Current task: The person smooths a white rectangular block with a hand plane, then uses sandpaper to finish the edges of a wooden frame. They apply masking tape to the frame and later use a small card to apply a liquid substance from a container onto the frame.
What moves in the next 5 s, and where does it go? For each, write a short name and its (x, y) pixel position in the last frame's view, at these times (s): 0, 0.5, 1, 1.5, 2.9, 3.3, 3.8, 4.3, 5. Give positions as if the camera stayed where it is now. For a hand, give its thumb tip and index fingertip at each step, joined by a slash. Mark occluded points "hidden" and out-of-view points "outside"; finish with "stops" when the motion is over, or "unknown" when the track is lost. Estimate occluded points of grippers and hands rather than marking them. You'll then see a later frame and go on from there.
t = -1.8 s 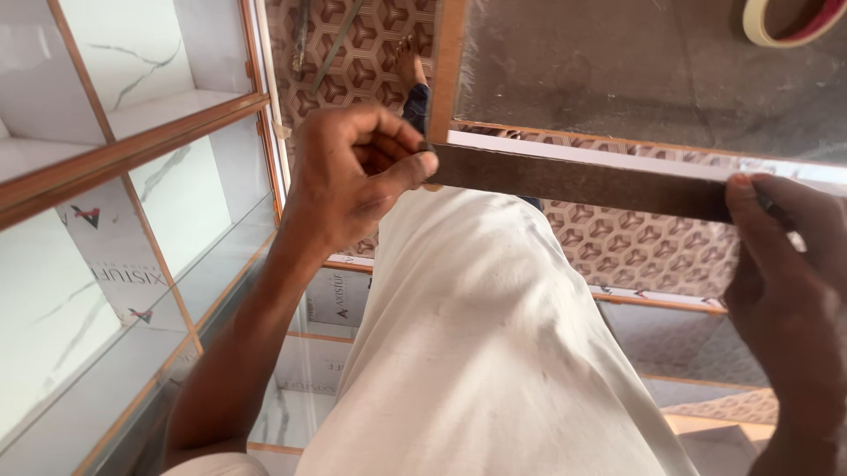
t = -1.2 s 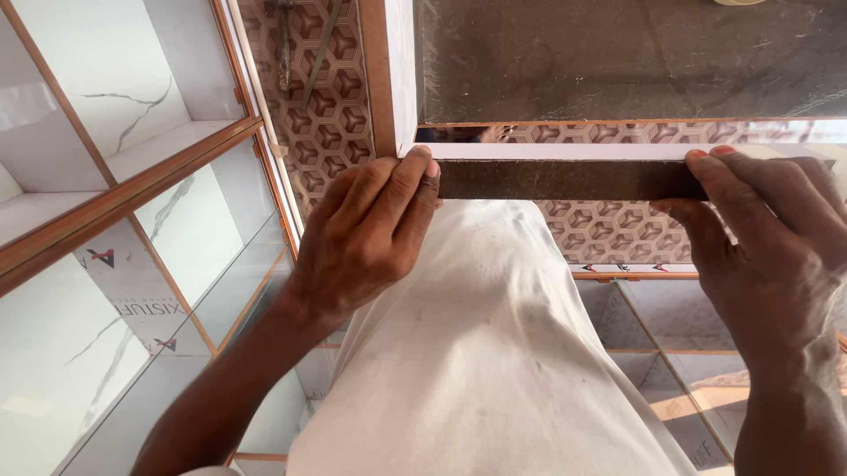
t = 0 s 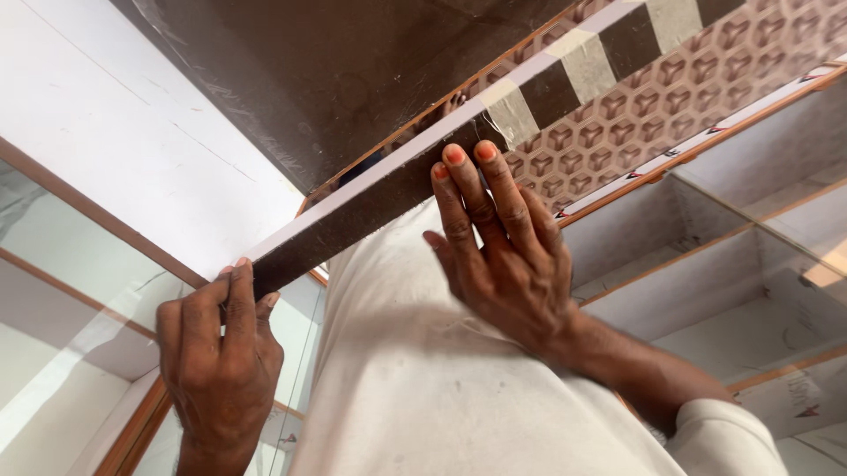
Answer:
dark brown laminate strip: (364, 212) (357, 216) (362, 220) (271, 373) (526, 158) (520, 156) (511, 191) (513, 197) (590, 272)
left hand: (273, 302)/(245, 269) (296, 301)/(258, 260) (395, 212)/(408, 186) (432, 295)/(436, 256) (383, 186)/(370, 153) (375, 179)/(366, 147) (383, 189)/(370, 157) (386, 185)/(370, 152) (405, 202)/(372, 133)
right hand: (430, 227)/(437, 172) (446, 210)/(440, 159) (521, 221)/(521, 203) (507, 272)/(496, 210) (512, 164)/(526, 175) (506, 154)/(521, 175) (495, 163)/(507, 187) (491, 133)/(515, 171) (580, 236)/(586, 261)

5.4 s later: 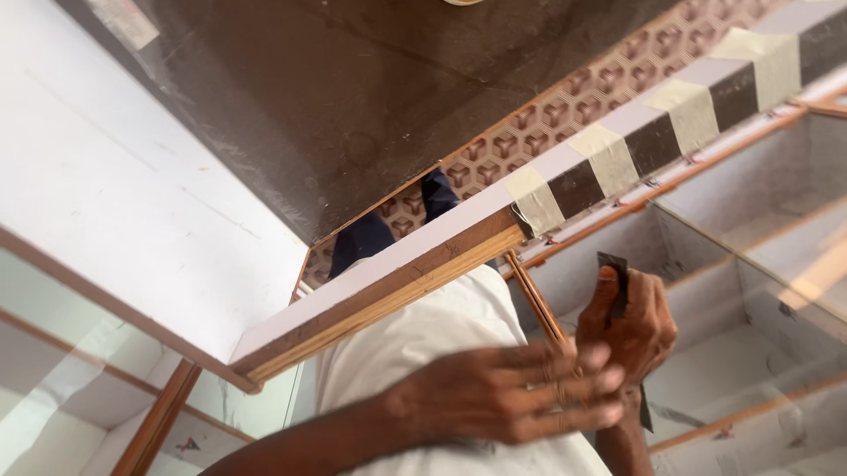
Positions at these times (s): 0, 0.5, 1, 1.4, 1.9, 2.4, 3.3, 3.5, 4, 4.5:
dark brown laminate strip: (619, 297) (596, 310) (332, 326) (375, 298) (388, 297) (397, 292) (386, 298) stops
left hand: (570, 380)/(620, 367) (546, 396)/(541, 351) (402, 310)/(391, 272) (439, 283)/(430, 246) (442, 273)/(440, 240) (453, 270)/(442, 237) (486, 255)/(458, 217) (490, 256)/(461, 216) (497, 247)/(507, 215) (478, 246)/(501, 212)
right hand: (608, 266)/(611, 286) (615, 320)/(621, 308) (590, 261)/(622, 228) (508, 260)/(527, 207) (504, 260)/(502, 212) (510, 266)/(503, 211) (548, 266)/(535, 236) (550, 265)/(539, 236) (560, 256)/(532, 225) (518, 244)/(504, 240)

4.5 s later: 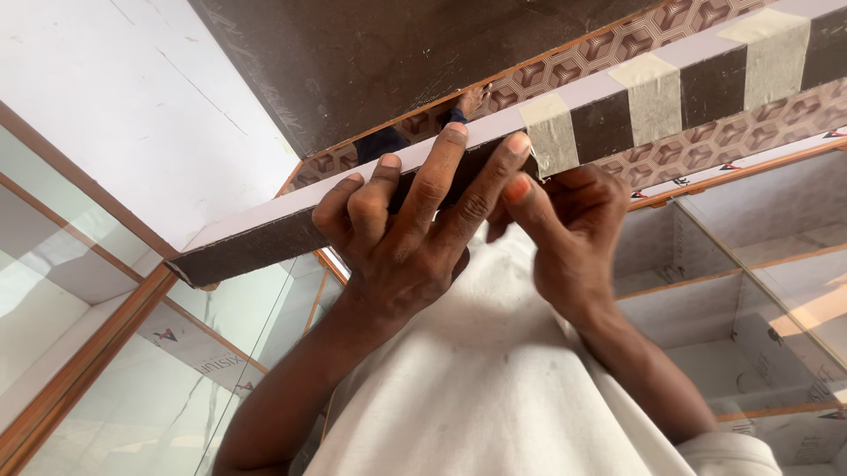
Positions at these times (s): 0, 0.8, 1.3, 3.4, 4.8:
dark brown laminate strip: (355, 216) (345, 222) (193, 359) hidden outside
left hand: (472, 186)/(506, 148) (464, 184)/(469, 131) (265, 305)/(276, 295) outside outside
right hand: (518, 191)/(503, 186) (578, 194)/(549, 186) (442, 291)/(446, 263) outside outside

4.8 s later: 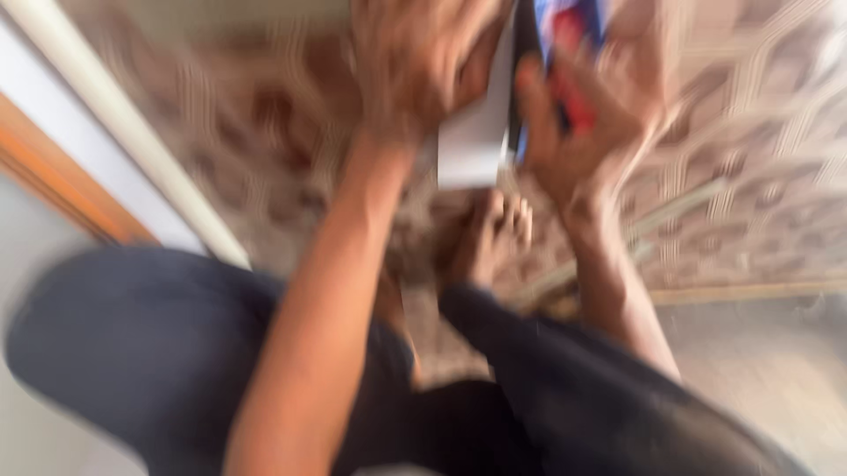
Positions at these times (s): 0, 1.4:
dark brown laminate strip: (311, 16) (328, 17)
blue and red hand plane: (559, 66) (574, 85)
left hand: (517, 18)/outside (505, 32)/(501, 17)
right hand: (539, 82)/(560, 48) (550, 66)/(572, 53)

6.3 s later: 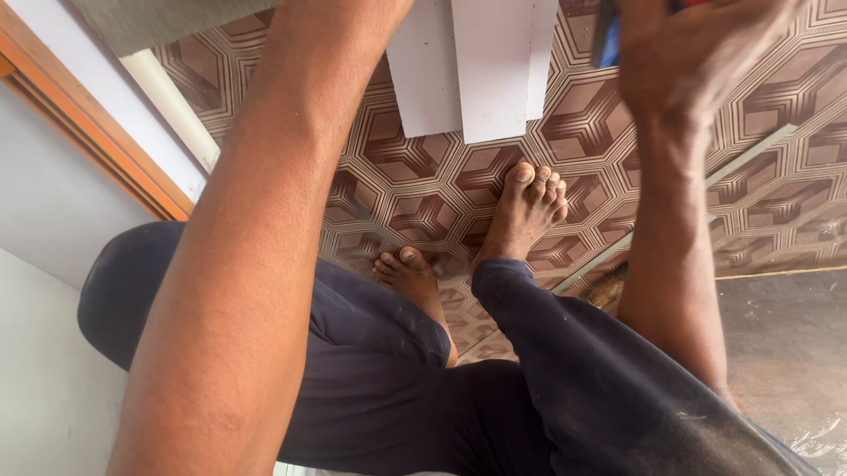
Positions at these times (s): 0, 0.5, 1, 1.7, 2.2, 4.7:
dark brown laminate strip: hidden hidden (328, 138) (517, 76) (494, 38) hidden
blue and red hand plane: hidden hidden (667, 79) (645, 38) (632, 20) (657, 82)

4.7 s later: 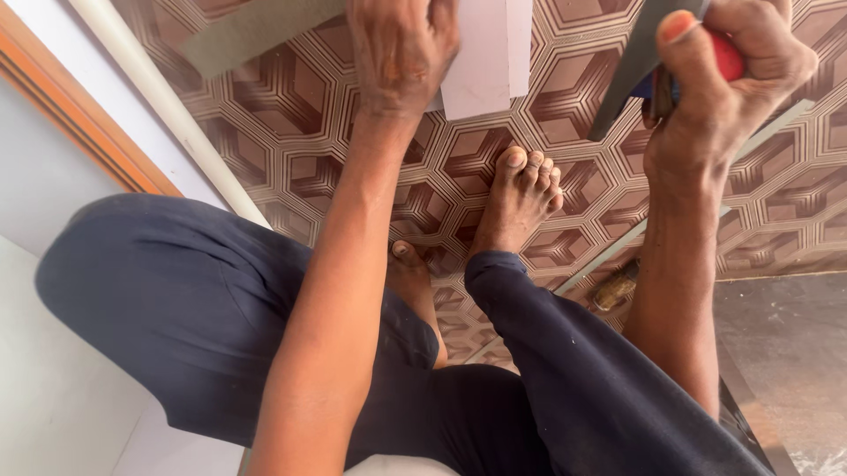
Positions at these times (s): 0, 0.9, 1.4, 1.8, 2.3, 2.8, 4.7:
dark brown laminate strip: hidden (245, 1) outside outside outside outside outside
blue and red hand plane: (658, 56) (595, 24) (575, 14) outside outside (562, 25) outside
right hand: (672, 22)/(676, 31) outside (568, 41)/outside outside outside (541, 11)/outside outside

